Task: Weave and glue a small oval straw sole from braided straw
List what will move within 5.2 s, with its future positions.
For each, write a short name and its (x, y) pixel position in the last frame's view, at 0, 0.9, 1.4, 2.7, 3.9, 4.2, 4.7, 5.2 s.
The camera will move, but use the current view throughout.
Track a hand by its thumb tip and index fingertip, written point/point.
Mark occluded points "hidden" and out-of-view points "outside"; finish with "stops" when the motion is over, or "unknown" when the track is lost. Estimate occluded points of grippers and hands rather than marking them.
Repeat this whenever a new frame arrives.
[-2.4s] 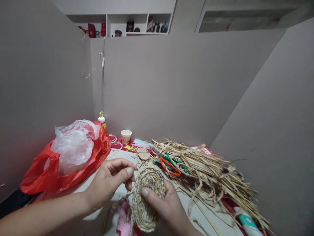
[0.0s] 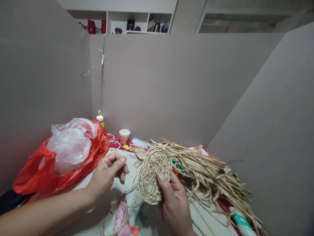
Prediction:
oval braided straw sole: (155, 174) (156, 164) (155, 162) (156, 162) (146, 159) (144, 155) (142, 151) (143, 154)
left hand: (128, 160)/(125, 170) (126, 154)/(123, 159) (126, 158)/(128, 150) (132, 169)/(130, 164) (133, 172)/(134, 163) (130, 169)/(130, 161) (128, 166)/(126, 161) (128, 167)/(127, 163)
right hand: (158, 172)/(154, 165) (158, 166)/(156, 166) (156, 166)/(155, 166) (155, 171)/(156, 171) (140, 189)/(137, 171) (126, 212)/(123, 194) (133, 196)/(134, 192) (165, 179)/(161, 179)

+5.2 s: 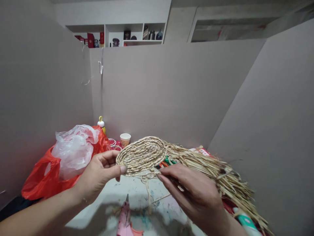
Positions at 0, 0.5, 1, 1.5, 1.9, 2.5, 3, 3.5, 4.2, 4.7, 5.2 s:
oval braided straw sole: (141, 155) (144, 160) (146, 153) (148, 150) (148, 155) (151, 166) (134, 208) (131, 212) (131, 206) (131, 204) (132, 196)
left hand: (129, 168)/(127, 164) (132, 172)/(132, 169) (133, 166)/(131, 163) (134, 172)/(130, 166) (134, 178)/(133, 169) (137, 189)/(138, 176) (135, 193)/(146, 179) (147, 218)/(153, 200) (147, 208)/(153, 193) (147, 205)/(151, 191) (146, 198)/(149, 178)
right hand: (163, 178)/(159, 178) (169, 174)/(159, 165) (171, 165)/(161, 160) (183, 163)/(186, 147) (181, 163)/(182, 141) (179, 172)/(174, 158) (166, 205)/(158, 193) (162, 207)/(152, 189) (161, 198)/(151, 180) (159, 192)/(154, 172) (155, 189)/(150, 191)

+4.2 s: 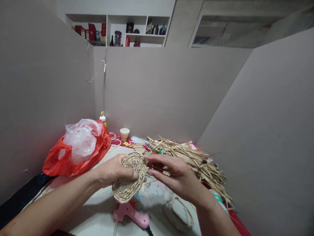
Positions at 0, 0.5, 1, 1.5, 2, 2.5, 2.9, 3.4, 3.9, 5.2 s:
oval braided straw sole: (130, 177) (129, 176) (130, 171) (129, 168) (128, 168) (132, 173) (133, 175) (126, 165) (125, 164) (130, 137)
left hand: (140, 177)/(145, 170) (140, 176)/(144, 169) (140, 171)/(143, 160) (139, 166)/(140, 158) (138, 165)/(139, 156) (141, 171)/(141, 161) (142, 171)/(142, 161) (133, 162)/(131, 153) (133, 162)/(131, 154) (132, 154)/(132, 144)
right hand: (151, 172)/(144, 160) (149, 169)/(147, 155) (147, 166)/(143, 168) (142, 164)/(141, 165) (141, 161)/(141, 164) (146, 163)/(146, 163) (147, 162)/(148, 165) (139, 166)/(141, 158) (137, 167)/(139, 162) (145, 151)/(143, 148)

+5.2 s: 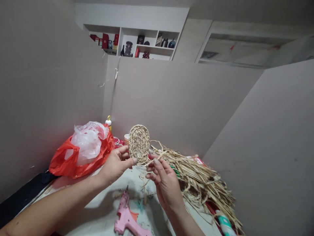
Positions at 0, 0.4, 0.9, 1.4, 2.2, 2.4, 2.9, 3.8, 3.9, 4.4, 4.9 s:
oval braided straw sole: (139, 144) (139, 145) (130, 141) (141, 177) (145, 179) (143, 177) (143, 175) (143, 175) (143, 177) (142, 184) (137, 195)
left hand: (140, 162)/(140, 151) (139, 158)/(139, 157) (135, 152)/(133, 156) (135, 165)/(144, 159) (148, 169)/(145, 180) (147, 168)/(145, 177) (139, 158)/(137, 176) (137, 160)/(135, 155) (137, 160)/(134, 154) (135, 161)/(135, 159) (135, 161)/(136, 159)
right hand: (154, 160)/(151, 157) (143, 167)/(143, 168) (143, 165)/(141, 166) (148, 168)/(141, 169) (149, 177)/(145, 181) (147, 175)/(144, 181) (147, 172)/(146, 179) (148, 170)/(145, 164) (147, 168)/(144, 162) (142, 174)/(141, 168) (136, 181)/(134, 184)

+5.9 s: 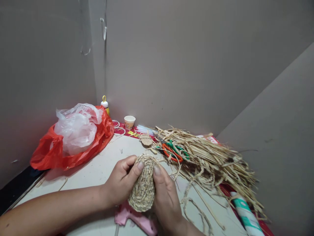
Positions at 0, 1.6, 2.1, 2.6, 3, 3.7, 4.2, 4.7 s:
oval braided straw sole: (143, 184) (148, 159) (123, 141) (124, 147) (122, 145) (116, 138) (128, 161) (134, 179)
small straw sandal with straps: (146, 140) (146, 140) (143, 140) (148, 131) (144, 137) (150, 152) hidden hidden
left hand: (144, 163)/(139, 175) (149, 171)/(145, 166) (121, 136)/(122, 135) (122, 142)/(123, 141) (122, 141)/(122, 139) (121, 128)/(121, 129) (137, 141)/(142, 145) (145, 157)/(146, 165)

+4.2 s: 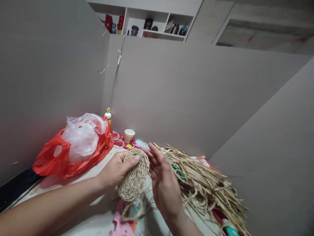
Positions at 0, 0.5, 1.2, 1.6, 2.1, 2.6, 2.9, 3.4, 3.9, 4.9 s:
oval braided straw sole: (133, 174) (138, 193) (133, 178) (131, 179) (134, 184) (137, 185) (138, 187) (138, 189) (141, 186) (141, 197)
left hand: (144, 157)/(146, 161) (150, 172)/(149, 180) (146, 163)/(144, 168) (145, 162)/(141, 170) (137, 152)/(141, 168) (141, 159)/(141, 165) (143, 164)/(141, 172) (142, 166)/(147, 158) (139, 166)/(148, 160) (137, 179)/(151, 159)
right hand: (164, 157)/(151, 146) (155, 160)/(134, 156) (150, 168)/(151, 166) (148, 167)/(149, 168) (150, 168)/(151, 164) (147, 172)/(147, 166) (147, 172)/(147, 171) (144, 173)/(144, 174) (139, 174)/(139, 183) (137, 179)/(142, 192)

